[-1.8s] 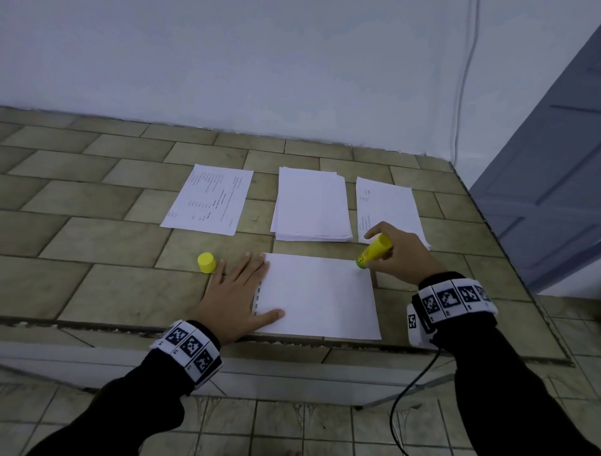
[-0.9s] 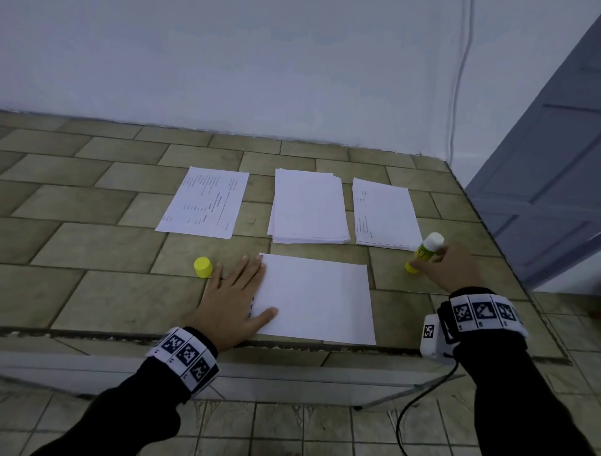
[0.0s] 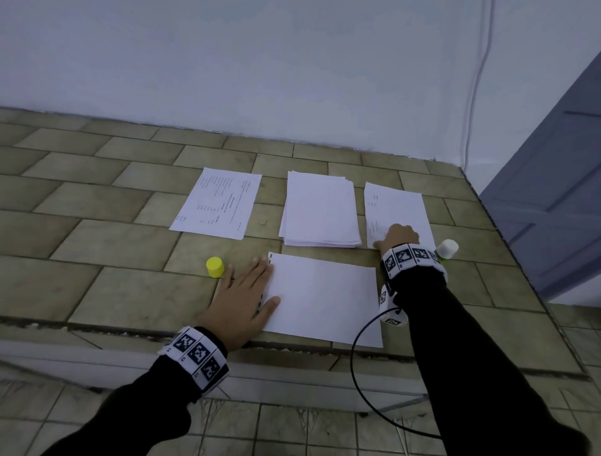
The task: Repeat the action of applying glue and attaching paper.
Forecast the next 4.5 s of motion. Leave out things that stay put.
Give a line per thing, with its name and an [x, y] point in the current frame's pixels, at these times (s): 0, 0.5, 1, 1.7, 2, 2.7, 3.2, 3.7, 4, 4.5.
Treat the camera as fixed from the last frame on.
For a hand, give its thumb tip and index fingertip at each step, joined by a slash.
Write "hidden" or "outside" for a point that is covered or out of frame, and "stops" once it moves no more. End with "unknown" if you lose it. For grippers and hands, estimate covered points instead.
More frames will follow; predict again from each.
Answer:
lightly printed paper sheet: [397, 213] [391, 180] [320, 245] [325, 280] [323, 291] [320, 297] [320, 297] [320, 298] [321, 298] [326, 298]
left hand: [277, 296]/[271, 263] [278, 296]/[274, 262] [236, 231]/[252, 230] [273, 274]/[283, 269] [273, 287]/[279, 281] [273, 302]/[277, 286] [272, 302]/[276, 286] [271, 304]/[274, 288] [276, 303]/[273, 277] [283, 290]/[274, 270]
right hand: [373, 243]/[388, 242] [402, 200]/[411, 198] [358, 267]/[357, 249] [376, 290]/[374, 286] [370, 306]/[370, 294] [366, 316]/[367, 301] [366, 317]/[365, 302] [366, 317]/[366, 302] [365, 315]/[363, 301] [361, 311]/[358, 294]

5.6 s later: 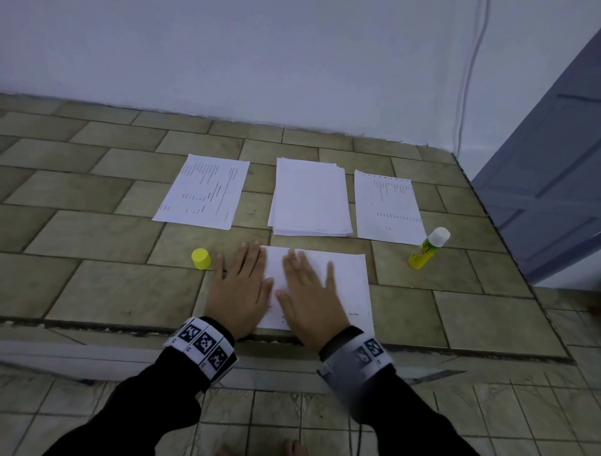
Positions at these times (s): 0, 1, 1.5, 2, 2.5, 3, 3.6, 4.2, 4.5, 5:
yellow glue stick: [428, 248] [428, 248] [428, 248] [428, 248] [428, 248] [428, 248] [428, 248] [428, 248] [428, 248] [414, 248]
lightly printed paper sheet: [317, 287] [317, 287] [317, 287] [317, 287] [314, 292] [328, 229] [308, 193] [310, 197] stops
left hand: [269, 278]/[260, 257] [269, 280]/[261, 258] [269, 280]/[260, 259] [269, 278]/[260, 255] [273, 281]/[257, 261] [280, 280]/[258, 243] [280, 282]/[262, 244] [274, 268]/[275, 250] [207, 186]/[199, 173] [223, 221]/[208, 196]
right hand: [280, 286]/[285, 255] [276, 309]/[285, 269] [309, 291]/[325, 254] [358, 274]/[371, 253] [353, 261]/[355, 250] [392, 203]/[388, 204] [345, 211]/[339, 204] [355, 207]/[354, 198] [415, 219]/[451, 195] [406, 249]/[422, 242]

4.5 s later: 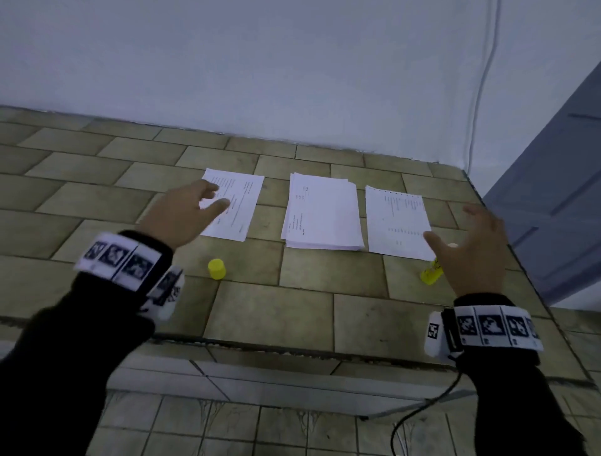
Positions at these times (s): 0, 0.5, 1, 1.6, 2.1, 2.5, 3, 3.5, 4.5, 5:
yellow glue stick: [434, 271] [426, 264] [424, 265] [424, 265] [424, 265] [399, 266] [327, 259] [285, 251] [386, 262] [281, 281]
printed sheet with bold heading: [225, 203] [221, 202] [223, 181] [317, 206] [324, 312] [329, 317] [332, 331] stops
left hand: [226, 200]/[218, 187] [238, 233]/[224, 208] [217, 189]/[208, 202] [283, 251]/[293, 223] [273, 336]/[301, 307] [289, 329]/[274, 285] [286, 327]/[274, 273] [287, 331]/[275, 270] [288, 336]/[274, 270] [290, 334]/[279, 272]
right hand: [427, 234]/[463, 212] [418, 264]/[434, 258] [415, 263]/[430, 253] [416, 263]/[431, 254] [413, 268]/[429, 250] [386, 269]/[393, 253] [311, 265]/[320, 244] [281, 260]/[286, 245] [374, 267]/[383, 252] [273, 290]/[284, 285]

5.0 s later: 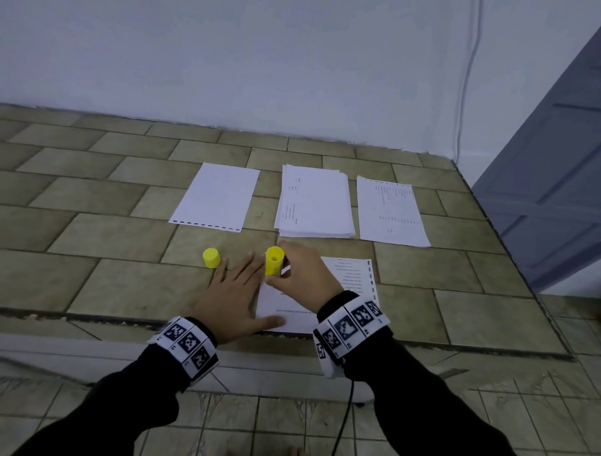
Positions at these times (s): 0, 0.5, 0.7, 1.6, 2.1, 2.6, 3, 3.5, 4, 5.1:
yellow glue stick: [273, 264] [347, 272] [376, 275] [287, 298] [383, 303] [306, 290] [266, 289] [284, 241] [326, 302] [370, 289]
left hand: [284, 318]/[273, 260] [282, 318]/[267, 259] [281, 316]/[267, 258] [267, 290]/[266, 263] [267, 294]/[266, 260] [284, 326]/[268, 258] [285, 326]/[275, 267] [283, 324]/[268, 259] [282, 316]/[267, 260] [283, 316]/[267, 259]
right hand: [267, 276]/[277, 271] [339, 281]/[343, 275] [363, 286]/[371, 279] [277, 311]/[280, 296] [375, 317]/[372, 303] [301, 305]/[308, 297] [265, 303]/[259, 283] [282, 256]/[288, 246] [319, 317]/[320, 301] [361, 303]/[359, 288]

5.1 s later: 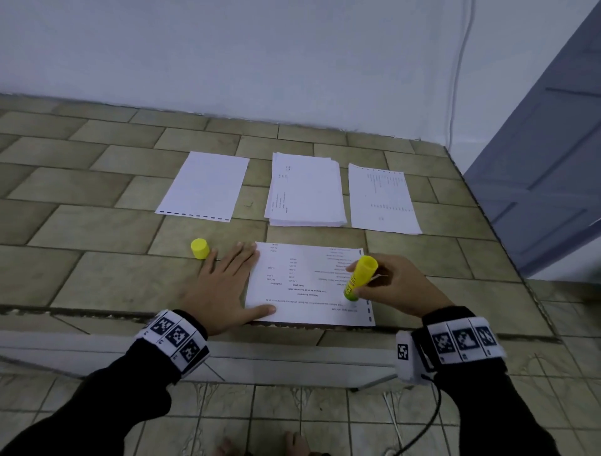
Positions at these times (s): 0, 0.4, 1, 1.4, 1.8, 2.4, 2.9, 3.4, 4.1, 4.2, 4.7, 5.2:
yellow glue stick: [361, 277] [366, 281] [365, 234] [392, 241] [426, 236] [424, 228] stops
printed sheet with number column: [382, 199] [382, 199] [382, 199] [382, 199] [382, 199] [382, 199] [378, 192] [379, 193] [366, 156] [341, 172] [308, 257] [308, 269]
left hand: [273, 306]/[257, 249] [273, 307]/[257, 249] [274, 308]/[258, 250] [273, 305]/[257, 250] [270, 300]/[255, 249] [273, 307]/[253, 246] [273, 304]/[253, 245] [272, 302]/[255, 247] [257, 274]/[249, 236] [236, 251]/[240, 231] [260, 260]/[267, 248] [260, 268]/[268, 258]
right hand: [351, 291]/[350, 276] [358, 296]/[353, 277] [357, 246]/[362, 223] [393, 253]/[396, 240] [419, 244]/[437, 234] [359, 215]/[373, 208] [360, 219]/[376, 210] [365, 212]/[373, 214] [370, 175]/[380, 160] [358, 206]/[360, 182] [348, 283]/[338, 264] [361, 283]/[356, 273]

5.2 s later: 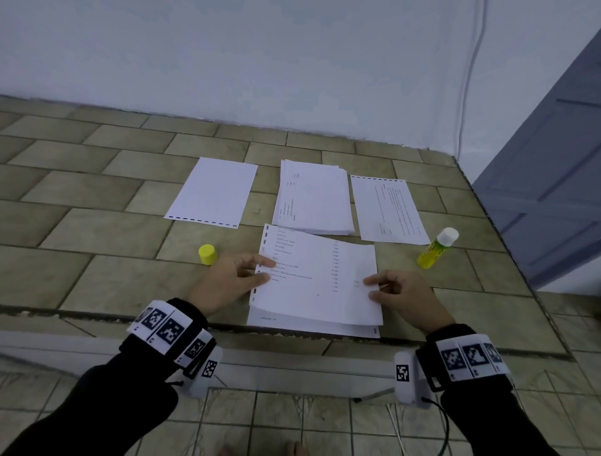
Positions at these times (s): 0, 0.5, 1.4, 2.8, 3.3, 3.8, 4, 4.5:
left hand: [268, 276]/[275, 266] [268, 290]/[272, 277] [267, 295]/[271, 280] [273, 277]/[268, 258] stops
right hand: [368, 293]/[364, 283] [367, 305]/[364, 291] [366, 307]/[364, 291] [276, 269]/[286, 249] [326, 279]/[344, 260] [331, 289]/[338, 257] [334, 288]/[346, 272] [311, 283]/[321, 253]

